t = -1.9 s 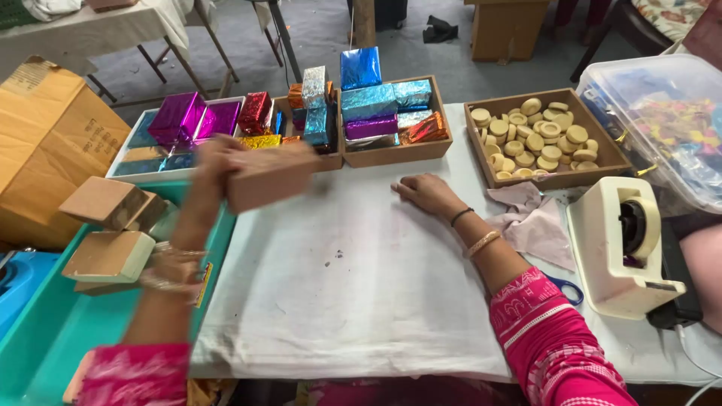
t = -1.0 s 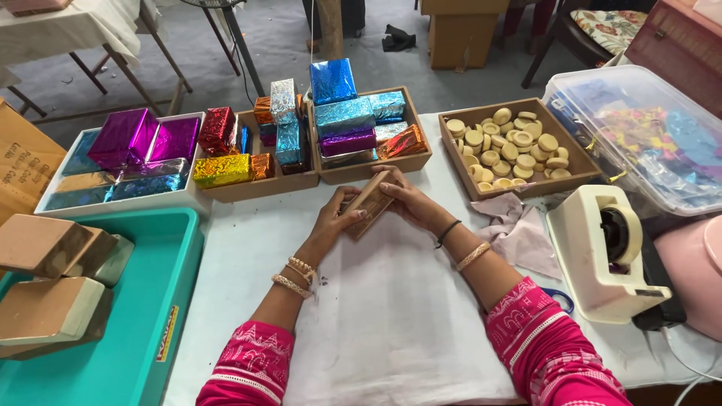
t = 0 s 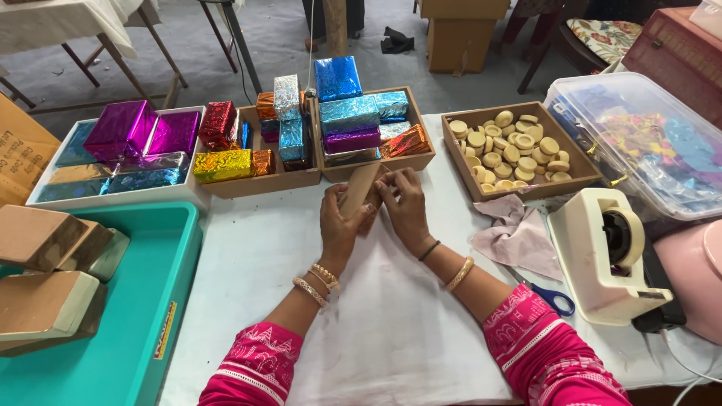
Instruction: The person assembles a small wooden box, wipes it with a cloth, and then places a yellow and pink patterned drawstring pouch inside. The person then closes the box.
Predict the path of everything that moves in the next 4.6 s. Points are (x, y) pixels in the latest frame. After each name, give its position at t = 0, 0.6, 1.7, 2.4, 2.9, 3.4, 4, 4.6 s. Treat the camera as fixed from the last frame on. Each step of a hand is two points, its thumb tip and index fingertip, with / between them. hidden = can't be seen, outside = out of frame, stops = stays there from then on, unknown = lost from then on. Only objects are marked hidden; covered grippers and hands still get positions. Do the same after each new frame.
left hand: (367, 207)/(347, 188) (370, 208)/(347, 190) (373, 208)/(346, 189) (372, 208)/(345, 188) (372, 210)/(346, 188) (372, 210)/(346, 187) (352, 199)/(354, 191) (358, 199)/(356, 191)
right hand: (377, 184)/(382, 183) (389, 178)/(391, 177) (393, 175)/(391, 174) (383, 178)/(390, 172) (377, 194)/(386, 170) (380, 193)/(387, 174) (379, 216)/(376, 179) (372, 221)/(376, 184)

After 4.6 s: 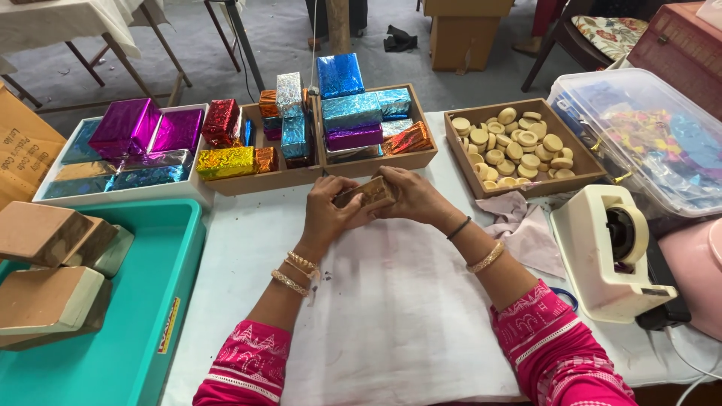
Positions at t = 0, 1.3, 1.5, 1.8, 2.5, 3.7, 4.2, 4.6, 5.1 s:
left hand: (358, 196)/(357, 187) (357, 199)/(355, 193) (350, 196)/(348, 190) (336, 189)/(334, 186) (322, 213)/(328, 205) (310, 183)/(310, 179) (317, 195)/(317, 187) (321, 197)/(321, 192) (324, 193)/(323, 190)
right hand: (373, 217)/(377, 180) (371, 216)/(379, 178) (371, 217)/(377, 174) (372, 217)/(375, 173) (382, 214)/(382, 179) (396, 214)/(394, 168) (394, 216)/(392, 173) (393, 217)/(391, 181) (392, 216)/(391, 181)

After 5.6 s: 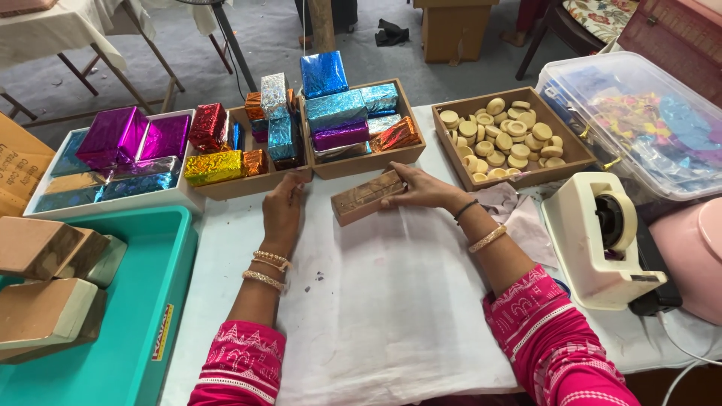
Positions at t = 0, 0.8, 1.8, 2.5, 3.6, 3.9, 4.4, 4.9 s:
small hinged wooden box: (368, 196) (375, 227) (375, 227) (375, 227) (384, 218) (382, 215) (376, 213) (361, 200)
left hand: (303, 183)/(304, 178) (334, 192)/(320, 202) (358, 210)/(335, 214) (354, 208)/(337, 210) (383, 250)/(379, 202) (378, 241)/(374, 196) (372, 222)/(364, 196) (345, 203)/(347, 190)
right hand: (386, 202)/(390, 172) (359, 205)/(363, 199) (354, 201)/(362, 203) (352, 205)/(358, 200) (419, 163)/(418, 159) (414, 176)/(420, 168) (406, 170)/(414, 175) (410, 176)/(412, 177)

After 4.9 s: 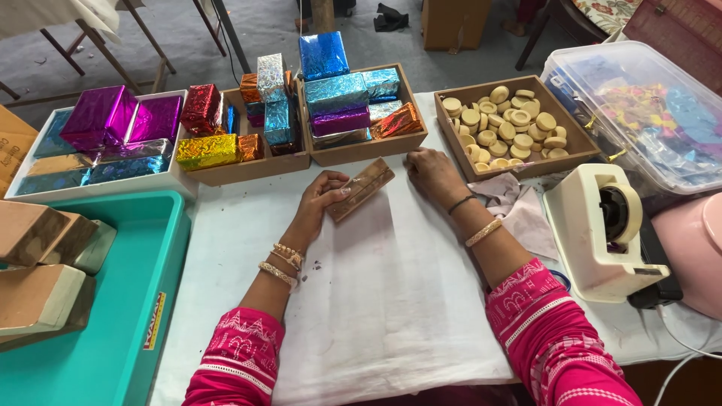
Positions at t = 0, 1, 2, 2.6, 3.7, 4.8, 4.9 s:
small hinged wooden box: (360, 191) (357, 186) (370, 179) (365, 176) (366, 189) (386, 199) (382, 203)
pale pink cloth: (517, 212) (517, 212) (517, 212) (517, 212) (517, 212) (448, 169) (397, 166)
left hand: (343, 193)/(345, 180) (337, 187)/(344, 176) (375, 215)/(347, 158) (362, 191)/(350, 166) (345, 191)/(350, 174) (384, 229)/(385, 192) (384, 230)/(372, 183)
right hand: (409, 168)/(411, 169) (399, 149)/(412, 157) (384, 153)/(378, 154) (375, 185)/(375, 127) (385, 177)/(377, 161) (455, 171)/(463, 158) (416, 168)/(412, 154)

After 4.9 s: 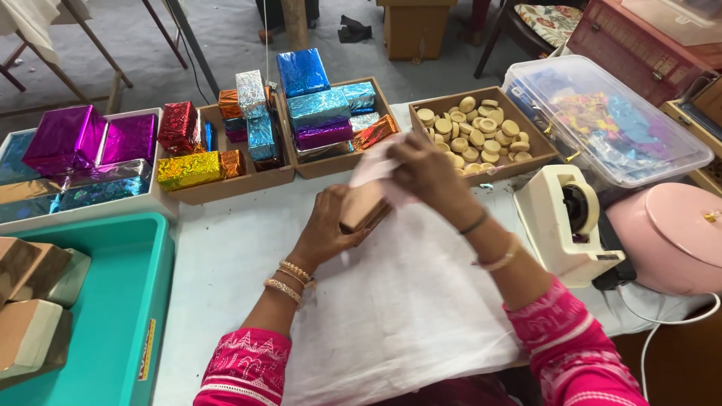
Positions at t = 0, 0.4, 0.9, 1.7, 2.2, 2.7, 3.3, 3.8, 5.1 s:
small hinged wooden box: (363, 206) (348, 215) (351, 211) (357, 201) (340, 204) (341, 200) (341, 209) (342, 207) (363, 212)
pale pink cloth: (379, 169) (361, 190) (373, 180) (376, 150) (364, 199) (365, 201) (339, 184) (335, 191) (372, 178)
left hand: (368, 232)/(353, 187) (367, 231)/(332, 172) (370, 231)/(339, 175) (335, 193)/(330, 189) (324, 190)/(324, 193) (323, 188)/(324, 191) (316, 188)/(322, 187) (316, 189)/(325, 188) (356, 213)/(345, 193)
right hand: (395, 170)/(391, 156) (346, 214)/(342, 205) (342, 205)/(342, 199) (381, 143)/(381, 145) (342, 226)/(342, 223) (331, 222)/(345, 226) (335, 185)/(342, 172) (344, 200)/(346, 189) (372, 170)/(370, 178)

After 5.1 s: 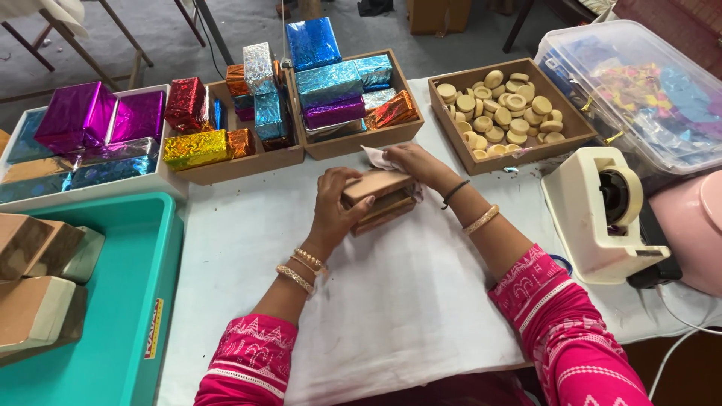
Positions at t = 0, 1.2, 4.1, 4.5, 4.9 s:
small hinged wooden box: (378, 198) (344, 179) (383, 169) stops
pale pink cloth: (388, 162) (378, 196) (440, 154) stops
left hand: (370, 200)/(359, 178) (301, 164)/(320, 169) unknown
right hand: (389, 155)/(386, 162) (327, 223)/(339, 217) (569, 72)/(588, 62) (612, 129)/(623, 74) (623, 125)/(627, 83)

